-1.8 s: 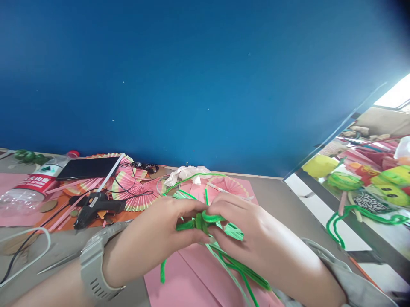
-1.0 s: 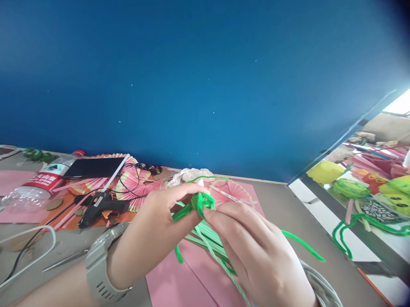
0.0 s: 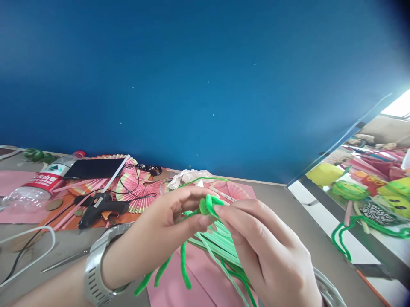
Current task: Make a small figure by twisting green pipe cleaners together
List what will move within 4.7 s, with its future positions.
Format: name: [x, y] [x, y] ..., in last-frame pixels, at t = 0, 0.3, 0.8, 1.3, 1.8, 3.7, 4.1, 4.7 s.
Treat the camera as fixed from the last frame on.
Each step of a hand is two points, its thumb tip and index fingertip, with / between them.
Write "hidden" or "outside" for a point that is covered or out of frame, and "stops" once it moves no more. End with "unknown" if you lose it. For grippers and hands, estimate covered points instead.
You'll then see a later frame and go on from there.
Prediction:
twisted green pipe cleaner figure: [208, 206] [208, 208] [203, 207] [202, 206] [214, 226] [207, 207] [199, 202] [196, 202]
left hand: [216, 214]/[224, 194] [214, 207]/[227, 197] [210, 203]/[216, 197] [199, 198]/[215, 188] [216, 225]/[227, 219] [191, 212]/[208, 167] [195, 208]/[186, 172] [206, 204]/[190, 172]
right hand: [232, 220]/[217, 214] [229, 224]/[212, 213] [226, 227]/[210, 224] [233, 220]/[233, 228] [239, 219]/[239, 225] [229, 234]/[212, 206] unknown

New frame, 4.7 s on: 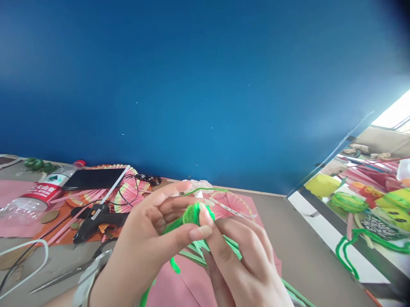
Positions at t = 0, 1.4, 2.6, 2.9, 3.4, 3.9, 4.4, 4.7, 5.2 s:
twisted green pipe cleaner figure: [195, 216] [205, 223] [194, 209] [196, 216] [197, 216] [194, 212] [203, 224] [201, 218] [202, 214]
left hand: [205, 218]/[190, 185] [216, 227]/[203, 197] [189, 195]/[196, 185] [195, 200]/[198, 203] [194, 202]/[194, 205] [192, 200]/[193, 199] [202, 209]/[210, 202] [195, 201]/[206, 194] [195, 206]/[207, 198]
right hand: [213, 243]/[198, 210] [235, 244]/[212, 222] [213, 235]/[194, 205] [220, 233]/[200, 208] [214, 234]/[199, 222] [207, 228]/[196, 219] [226, 231]/[220, 230] [218, 230]/[208, 222] [212, 225]/[208, 220]

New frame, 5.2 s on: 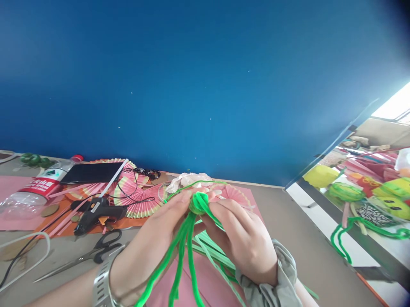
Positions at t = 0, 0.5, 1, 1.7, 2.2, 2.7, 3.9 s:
twisted green pipe cleaner figure: [199, 204] [207, 204] [200, 196] [204, 199] [204, 200] [199, 207] [196, 222]
left hand: [192, 196]/[205, 188] [207, 212]/[209, 190] [199, 204]/[203, 187] [205, 206]/[213, 184] [195, 203]/[208, 186] [197, 207]/[206, 202] [197, 214]/[209, 229]
right hand: [210, 214]/[206, 210] [218, 213]/[216, 208] [224, 217]/[211, 201] [216, 214]/[216, 204] [218, 219]/[207, 215] [213, 228]/[202, 228] [216, 231]/[217, 237]

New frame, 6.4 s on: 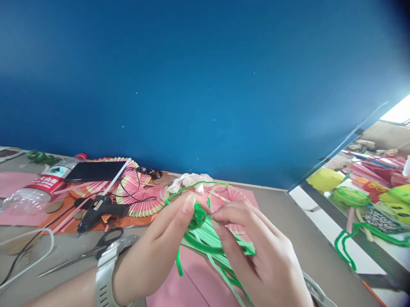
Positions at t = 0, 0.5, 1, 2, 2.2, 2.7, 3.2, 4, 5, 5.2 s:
twisted green pipe cleaner figure: [197, 217] [201, 224] [203, 226] [194, 211] [192, 206] [189, 210] [190, 214] [199, 225] [190, 221] [192, 221]
right hand: [221, 226]/[215, 223] [214, 221]/[213, 221] [215, 217]/[213, 221] [214, 229]/[199, 207] [202, 242]/[187, 238] [180, 239]/[191, 263] [189, 223]/[191, 245] [204, 218]/[206, 214] [259, 186]/[251, 193] [258, 210]/[222, 183]

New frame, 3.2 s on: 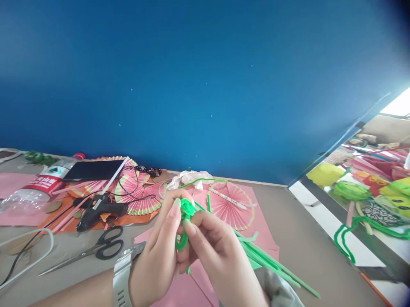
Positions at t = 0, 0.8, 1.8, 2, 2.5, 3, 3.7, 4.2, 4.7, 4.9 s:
twisted green pipe cleaner figure: [186, 211] [195, 222] [186, 218] [189, 218] [195, 219] [195, 217] [193, 222] [191, 221] [197, 225] [192, 223]
right hand: [185, 220]/[188, 242] [200, 215]/[203, 211] [256, 181]/[248, 188] [254, 206]/[219, 179] [212, 202]/[204, 194] [225, 194]/[219, 181] [216, 227]/[212, 243] [215, 216]/[212, 226] [214, 220]/[212, 227] [216, 218]/[213, 223]

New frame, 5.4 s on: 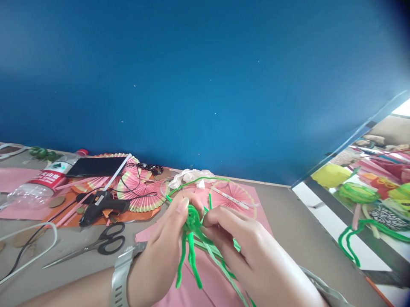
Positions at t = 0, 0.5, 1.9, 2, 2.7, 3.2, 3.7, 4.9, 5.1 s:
twisted green pipe cleaner figure: [192, 219] [187, 220] [200, 232] [203, 235] [203, 232] [199, 230] [203, 233] [211, 253] [208, 245]
left hand: [189, 199]/[203, 215] [181, 201]/[194, 202] [195, 207]/[216, 207] [201, 209]/[217, 214] [202, 224]/[215, 240] [196, 205]/[210, 228] [204, 207]/[218, 221] [213, 223]/[217, 263] [203, 211]/[216, 251]
right hand: [213, 228]/[210, 241] [200, 230]/[201, 244] [205, 223]/[208, 223] [205, 220]/[210, 222] [209, 207]/[217, 220] [206, 211]/[209, 216] [211, 202]/[221, 215] [219, 200]/[217, 212] [224, 198]/[223, 211]

